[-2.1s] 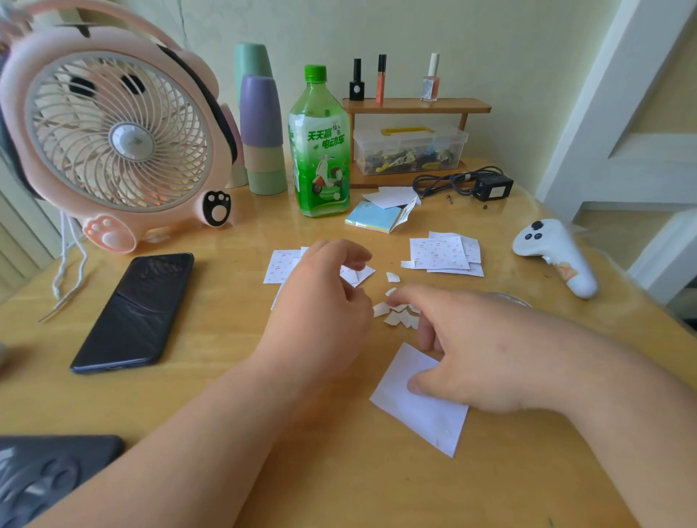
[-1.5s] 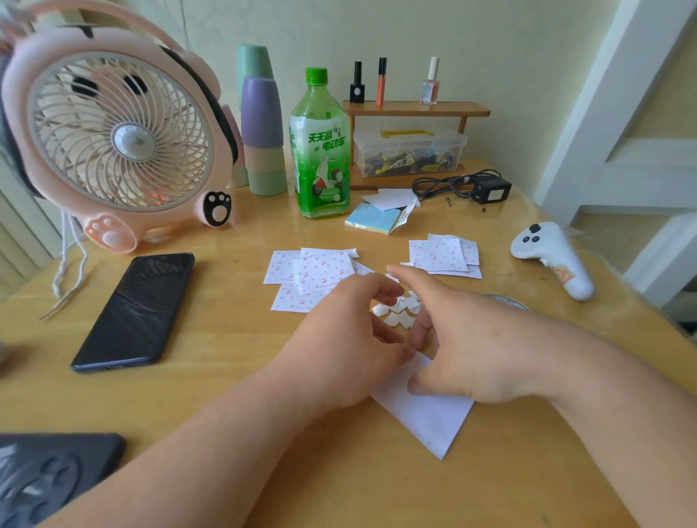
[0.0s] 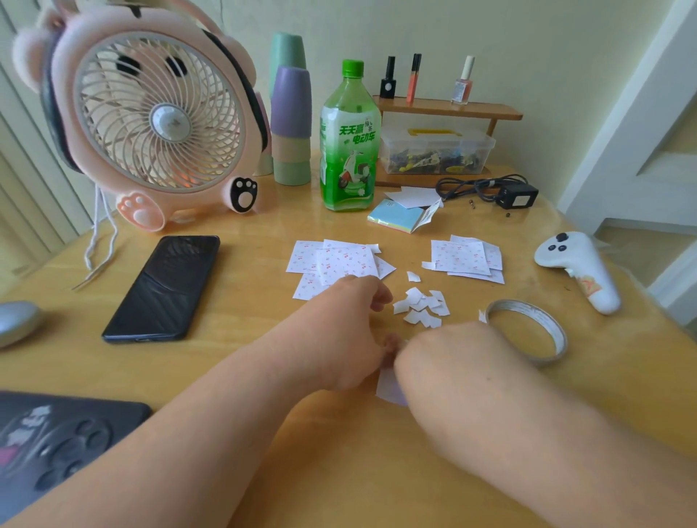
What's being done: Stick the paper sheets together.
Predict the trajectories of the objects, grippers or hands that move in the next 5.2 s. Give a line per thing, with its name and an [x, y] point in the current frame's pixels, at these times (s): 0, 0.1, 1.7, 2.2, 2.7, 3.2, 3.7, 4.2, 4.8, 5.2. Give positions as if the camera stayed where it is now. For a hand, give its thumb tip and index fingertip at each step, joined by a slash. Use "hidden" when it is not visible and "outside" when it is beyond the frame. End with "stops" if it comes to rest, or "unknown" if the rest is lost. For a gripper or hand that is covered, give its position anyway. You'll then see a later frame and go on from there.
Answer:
left hand: [404, 335]/[395, 292] [402, 342]/[391, 292] [398, 352]/[390, 296] [402, 352]/[405, 290] [406, 356]/[421, 293] [407, 355]/[416, 294] [399, 346]/[411, 292] [400, 348]/[410, 295] [403, 359]/[427, 296] [404, 357]/[431, 294]

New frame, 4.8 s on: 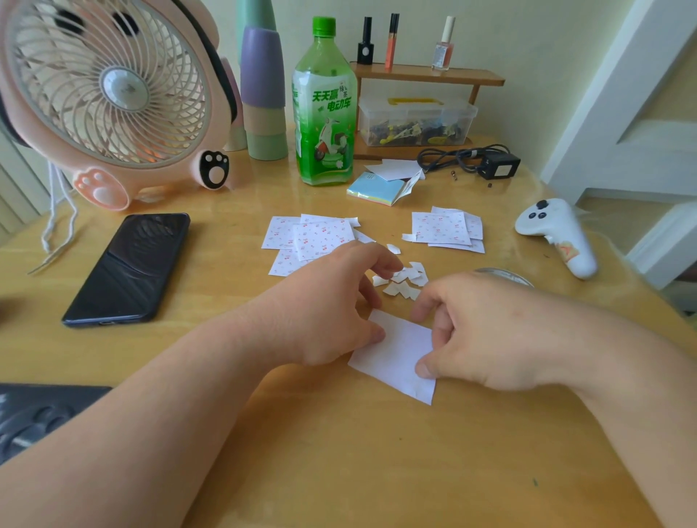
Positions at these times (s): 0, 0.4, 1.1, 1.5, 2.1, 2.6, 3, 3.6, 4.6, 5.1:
white square paper sheet with patterned back: [396, 355] [398, 358] [399, 353] [406, 335] [423, 296] [421, 279] [422, 251] [453, 235] [443, 244] [436, 256]
left hand: [380, 330]/[404, 266] [382, 328]/[408, 264] [382, 325]/[407, 266] [396, 318]/[401, 257] [398, 294]/[385, 240] [394, 289]/[376, 248] [390, 266]/[368, 226] [398, 269]/[408, 210] [395, 259]/[412, 220] [381, 257]/[413, 229]
right hand: [408, 365]/[405, 315] [417, 364]/[407, 298] [413, 348]/[378, 289] [428, 332]/[393, 291] [419, 284]/[411, 231] [409, 272]/[410, 212] [394, 269]/[387, 237] [434, 243]/[437, 246] [427, 246]/[423, 250] [419, 252]/[422, 259]

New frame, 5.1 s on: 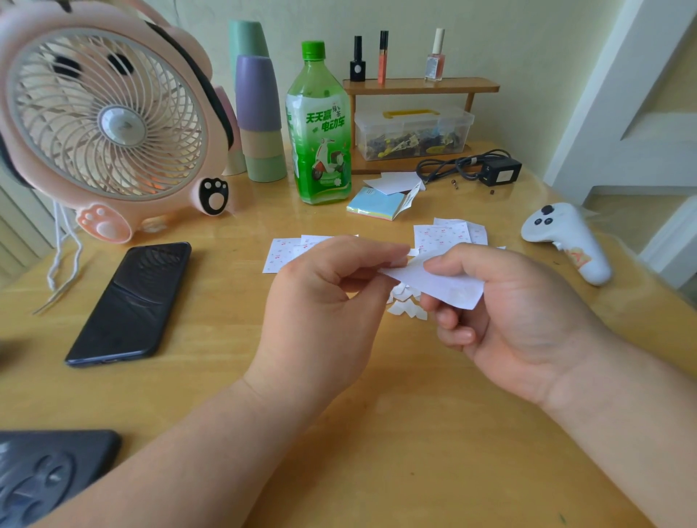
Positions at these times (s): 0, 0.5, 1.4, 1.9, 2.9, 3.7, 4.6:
white square paper sheet with patterned back: [438, 278] [442, 271] [418, 267] [455, 208] [464, 211] [404, 238] [405, 376]
left hand: [382, 279]/[412, 251] [399, 269]/[414, 262] [387, 283]/[397, 188] [417, 320]/[453, 169] [394, 292]/[332, 204] [378, 238]/[386, 247] [392, 330]/[390, 326]
right hand: [420, 272]/[423, 281] [423, 261]/[426, 282] [384, 266]/[433, 207] [438, 235]/[433, 234] [426, 244]/[416, 245] [395, 291]/[383, 293] [494, 266]/[492, 267]

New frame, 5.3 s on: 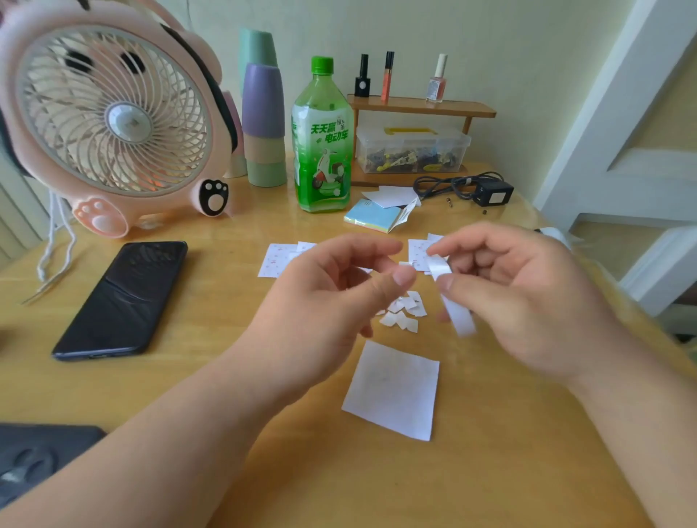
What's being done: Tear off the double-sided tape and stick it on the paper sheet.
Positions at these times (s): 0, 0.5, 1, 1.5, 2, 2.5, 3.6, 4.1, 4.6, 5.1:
roll of white double-sided tape: [452, 296] [419, 314] [407, 312] [409, 324] hidden hidden [502, 340] hidden hidden hidden
small piece of double-sided tape: hidden hidden hidden hidden hidden hidden hidden [395, 260] [409, 270] [421, 279]
left hand: [418, 269]/[405, 264] [410, 277]/[423, 265] [405, 271]/[406, 243] [398, 263]/[407, 262] [378, 268]/[383, 267] [359, 270]/[358, 269] [389, 278]/[390, 284] [313, 219]/[401, 256] [338, 236]/[432, 267] [342, 233]/[424, 277]
right hand: [438, 281]/[430, 257] [402, 296]/[391, 264] [404, 279]/[399, 289] [390, 280]/[390, 293] [381, 286]/[384, 308] [363, 320]/[377, 348] [441, 296]/[464, 287] [410, 281]/[417, 307] [426, 269]/[423, 292] [430, 282]/[431, 303]

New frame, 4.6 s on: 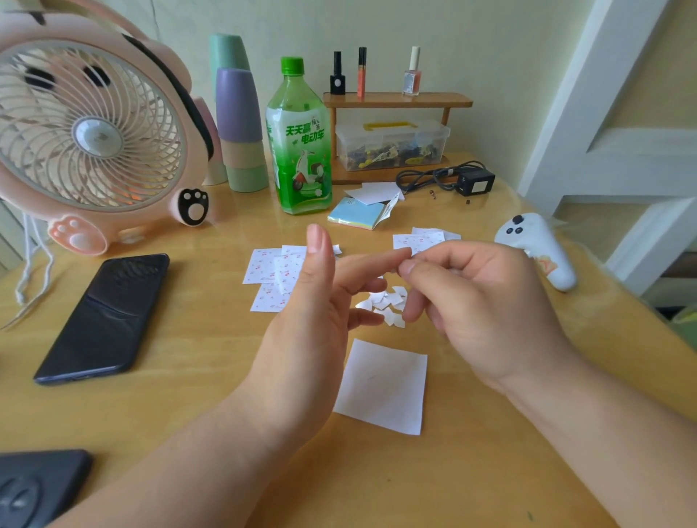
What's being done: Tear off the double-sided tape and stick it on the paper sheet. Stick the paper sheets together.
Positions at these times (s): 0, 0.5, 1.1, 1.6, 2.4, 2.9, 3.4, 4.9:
white square paper sheet with patterned back: [382, 386] [382, 386] [382, 386] [382, 386] [382, 378] [415, 319] [419, 317] [433, 325]
small piece of double-sided tape: [388, 266] [402, 274] hidden hidden hidden [374, 296] [371, 295] [387, 287]
left hand: [311, 237]/[410, 261] [317, 234]/[404, 271] [368, 329]/[376, 284] [362, 339]/[375, 270] [350, 327]/[369, 264] [372, 310]/[357, 262] [370, 307]/[369, 255] [378, 302]/[402, 277]
right hand: [405, 264]/[403, 287] [411, 276]/[413, 297] [401, 297]/[401, 297] [379, 326]/[370, 300] [401, 352]/[377, 321] [399, 300]/[384, 276] [398, 308]/[383, 301] [411, 305]/[368, 294]

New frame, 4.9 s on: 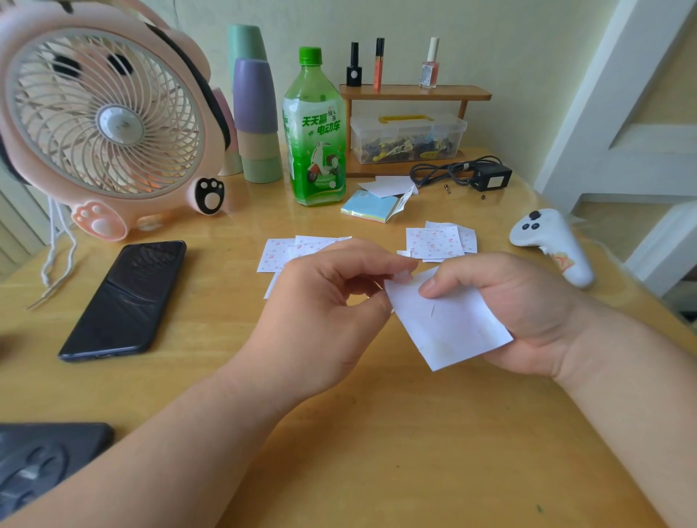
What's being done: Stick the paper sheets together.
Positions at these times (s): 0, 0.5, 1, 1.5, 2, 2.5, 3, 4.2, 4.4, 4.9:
white square paper sheet with patterned back: [446, 317] [446, 317] [463, 299] [430, 309] [429, 306] [409, 309] [395, 319] [393, 347] [394, 337] [396, 324]
left hand: [391, 292]/[417, 267] [396, 291]/[426, 266] [413, 290]/[423, 287] [407, 298]/[367, 193] [397, 312]/[384, 216] [351, 301]/[343, 246] [357, 284]/[335, 260] [398, 319]/[386, 303] [395, 300]/[380, 305] [364, 332]/[384, 292]
right hand: [426, 296]/[381, 284] [423, 295]/[379, 287] [421, 277]/[410, 320] [413, 296]/[408, 277] [404, 301]/[416, 310] [403, 299]/[406, 315] [388, 298]/[401, 311] [385, 339]/[380, 283] [396, 325]/[381, 281] [406, 301]/[403, 264]

